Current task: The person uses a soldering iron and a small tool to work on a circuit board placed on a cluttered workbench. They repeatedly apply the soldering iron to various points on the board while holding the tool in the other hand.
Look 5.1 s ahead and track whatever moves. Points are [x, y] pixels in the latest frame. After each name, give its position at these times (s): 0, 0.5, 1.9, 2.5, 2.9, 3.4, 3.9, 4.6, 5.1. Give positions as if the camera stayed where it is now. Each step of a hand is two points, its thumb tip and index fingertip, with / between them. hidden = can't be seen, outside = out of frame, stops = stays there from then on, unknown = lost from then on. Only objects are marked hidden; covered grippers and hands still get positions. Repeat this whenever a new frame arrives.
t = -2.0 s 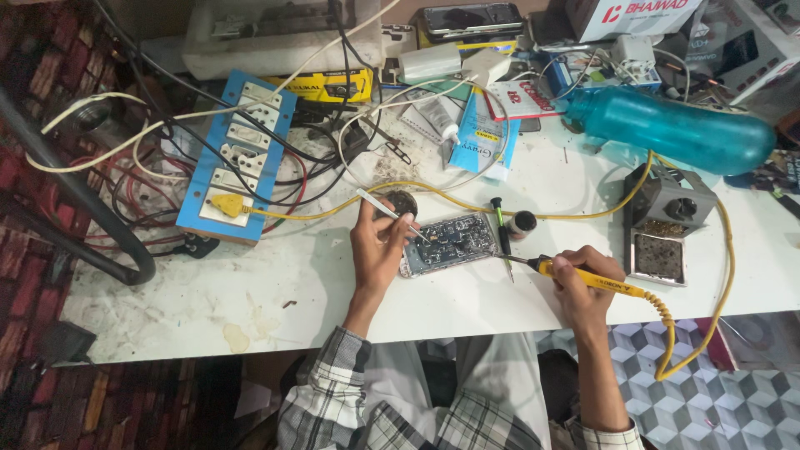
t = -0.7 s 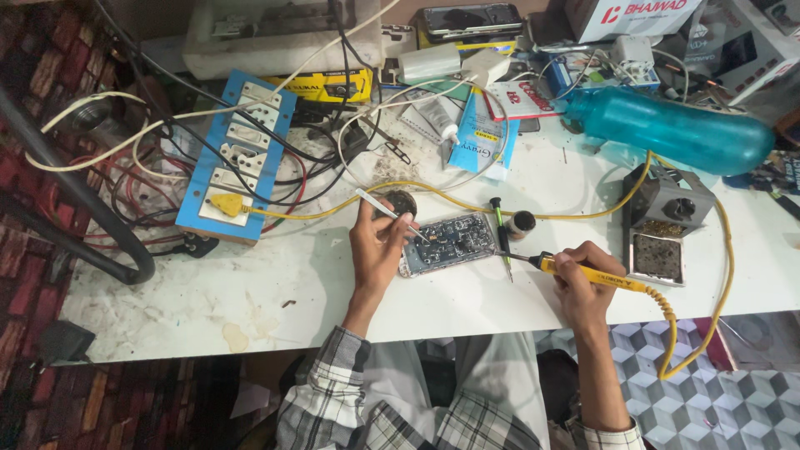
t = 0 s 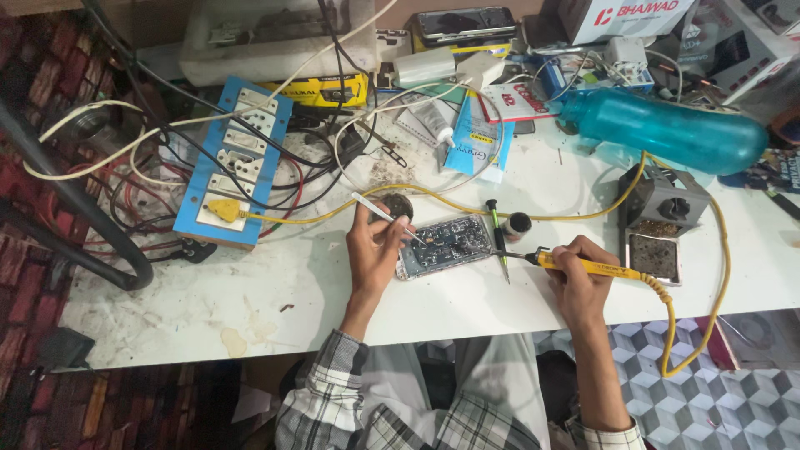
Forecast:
yellow soldering iron: [576, 265] [584, 262] [553, 271] [554, 273] [553, 273] [553, 273] [554, 271] [558, 273] [563, 270]
right hand: [560, 251]/[567, 270] [571, 246]/[578, 267] [531, 257]/[531, 266] [531, 258]/[532, 268] [530, 257]/[532, 265] [528, 257]/[529, 266] [532, 257]/[530, 263] [537, 257]/[537, 265] [545, 255]/[544, 263]

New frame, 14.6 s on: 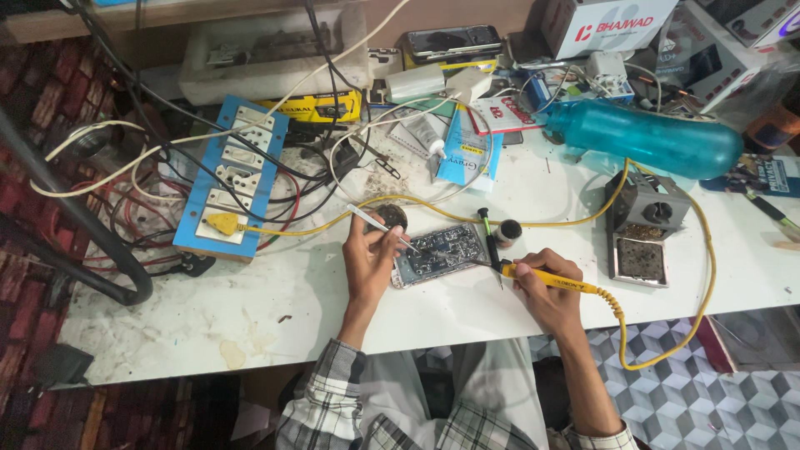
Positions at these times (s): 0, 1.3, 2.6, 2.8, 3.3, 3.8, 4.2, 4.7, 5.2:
yellow soldering iron: [542, 278] [564, 278] [557, 278] stops
right hand: [518, 264]/[520, 272] [548, 263]/[548, 274] [539, 261]/[543, 276] [535, 260]/[539, 273] stops

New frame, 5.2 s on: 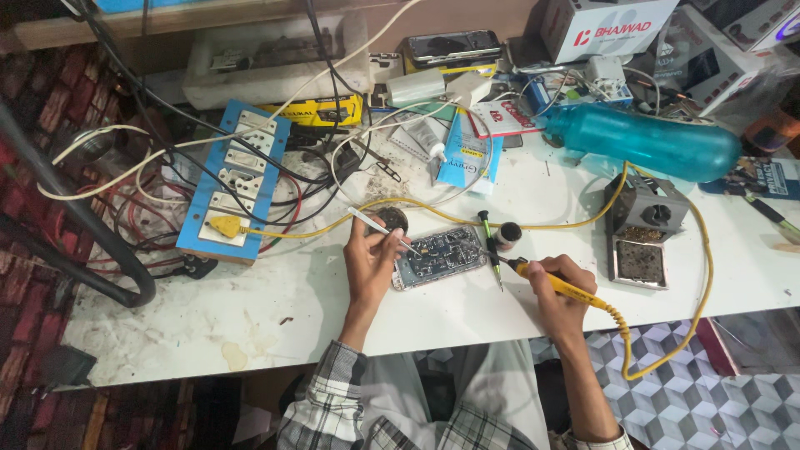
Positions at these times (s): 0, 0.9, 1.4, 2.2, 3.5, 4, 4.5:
right hand: [535, 264]/[537, 273] [521, 271]/[525, 275] [522, 269]/[525, 274] [524, 269]/[524, 274] [523, 269]/[524, 274] [520, 272]/[522, 278] [555, 262]/[545, 273]

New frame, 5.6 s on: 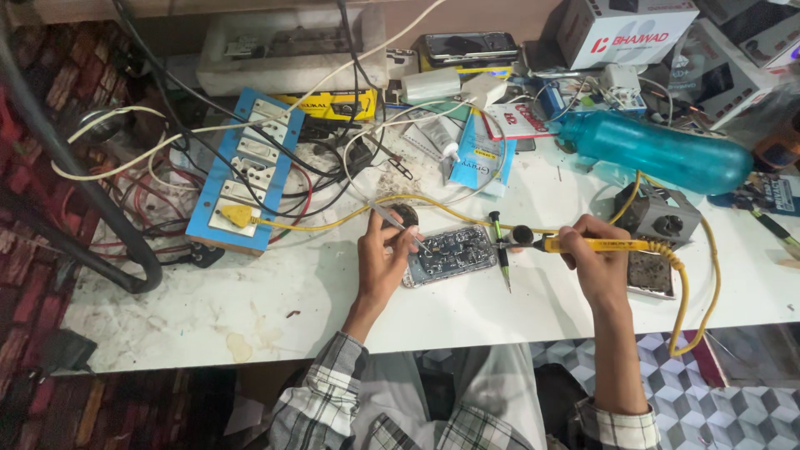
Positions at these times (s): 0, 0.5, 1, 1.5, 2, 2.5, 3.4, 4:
yellow soldering iron: [582, 245] [574, 247] [586, 265] stops
right hand: [564, 230]/[568, 250] [551, 234]/[555, 252] [573, 247]/[579, 268] [572, 246]/[575, 268] [570, 249]/[572, 269] stops

